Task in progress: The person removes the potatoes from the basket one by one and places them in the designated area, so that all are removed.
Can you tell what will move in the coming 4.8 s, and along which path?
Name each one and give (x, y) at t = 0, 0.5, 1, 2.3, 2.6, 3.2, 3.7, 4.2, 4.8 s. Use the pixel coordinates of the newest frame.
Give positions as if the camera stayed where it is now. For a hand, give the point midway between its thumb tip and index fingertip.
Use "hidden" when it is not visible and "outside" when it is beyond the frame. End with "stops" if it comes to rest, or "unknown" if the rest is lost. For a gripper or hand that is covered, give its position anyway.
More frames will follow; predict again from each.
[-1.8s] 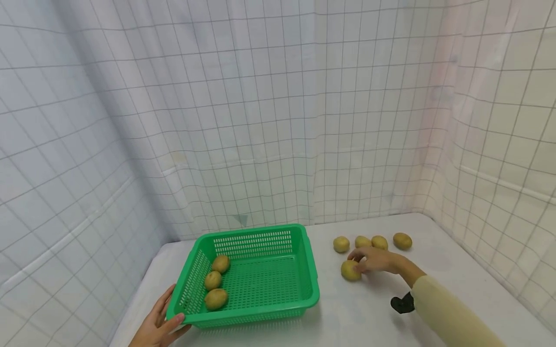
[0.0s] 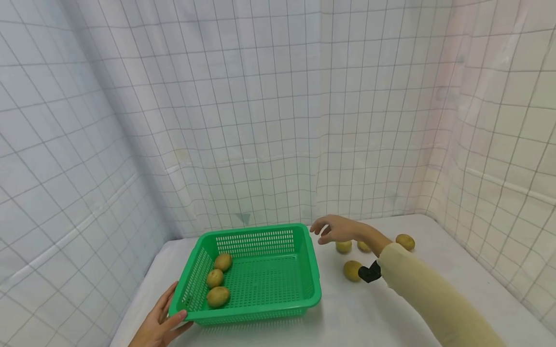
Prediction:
oval yellow-brown potato: (223, 262) (223, 262) (223, 262) (223, 262) (223, 262) (223, 262) (226, 264) (232, 270) (240, 260)
right hand: (305, 237) (292, 234) (275, 239) (240, 250) (233, 253) (219, 256) (217, 261) (220, 269) (228, 261)

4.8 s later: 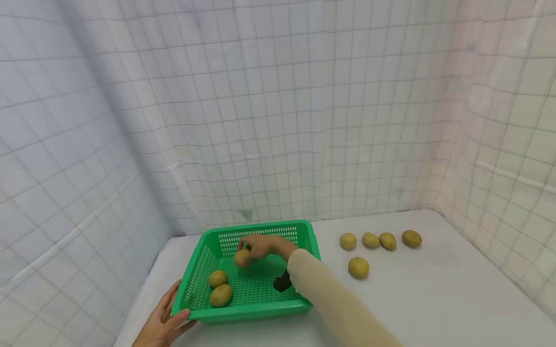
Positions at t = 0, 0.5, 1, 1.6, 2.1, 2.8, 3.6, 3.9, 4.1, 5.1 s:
oval yellow-brown potato: (242, 257) (244, 254) (250, 250) (266, 247) (280, 244) (300, 239) (319, 236) (329, 237) (339, 240) (379, 261)
right hand: (231, 259) (231, 253) (238, 249) (254, 249) (268, 244) (288, 238) (306, 235) (316, 236) (326, 239) (367, 258)

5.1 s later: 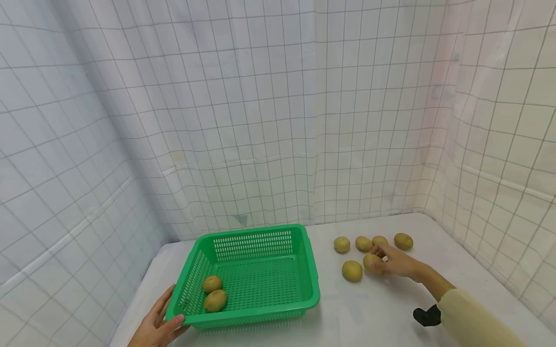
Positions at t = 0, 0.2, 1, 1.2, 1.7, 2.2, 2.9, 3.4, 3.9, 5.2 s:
right hand: (361, 260) (361, 264) (362, 265) (361, 262) (360, 257) (350, 252) (339, 246) (327, 243) (314, 241) (271, 245)

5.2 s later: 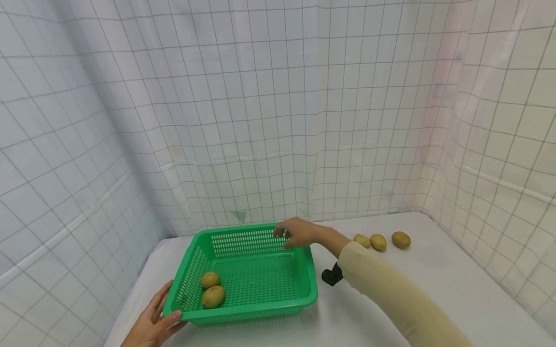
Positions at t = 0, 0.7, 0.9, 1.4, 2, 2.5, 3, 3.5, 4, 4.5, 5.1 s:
small round yellow potato: (210, 280) (210, 280) (210, 280) (210, 280) (210, 280) (213, 279) (218, 278) (220, 268) (226, 264) (240, 258) (257, 251)
right hand: (270, 242) (249, 250) (245, 254) (231, 264) (210, 274) (205, 282) (207, 282) (208, 272) (215, 267) (229, 262) (245, 254)

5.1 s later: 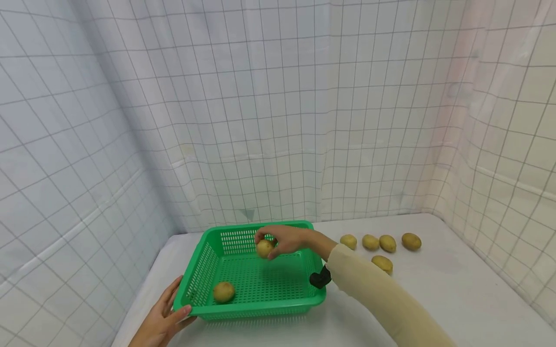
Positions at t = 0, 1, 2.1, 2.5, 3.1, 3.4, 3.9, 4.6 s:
small round yellow potato: (265, 249) (297, 238) (340, 236) (355, 240) (386, 249) (397, 254) (408, 262) (402, 264)
right hand: (253, 252) (284, 241) (328, 238) (343, 242) (372, 248) (383, 254) (393, 264) (387, 265)

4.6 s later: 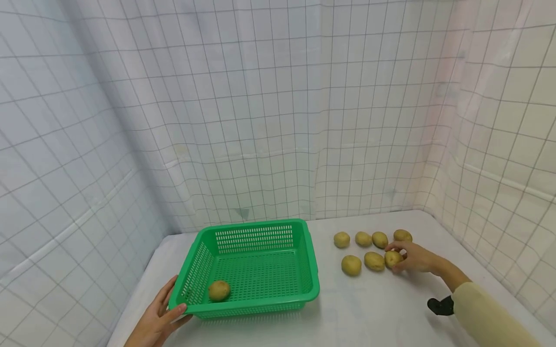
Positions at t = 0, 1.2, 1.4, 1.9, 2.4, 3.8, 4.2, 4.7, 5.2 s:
right hand: (380, 261) (373, 246) (367, 244) (357, 240) (339, 238) (286, 237) (275, 238) (264, 241) (244, 251)

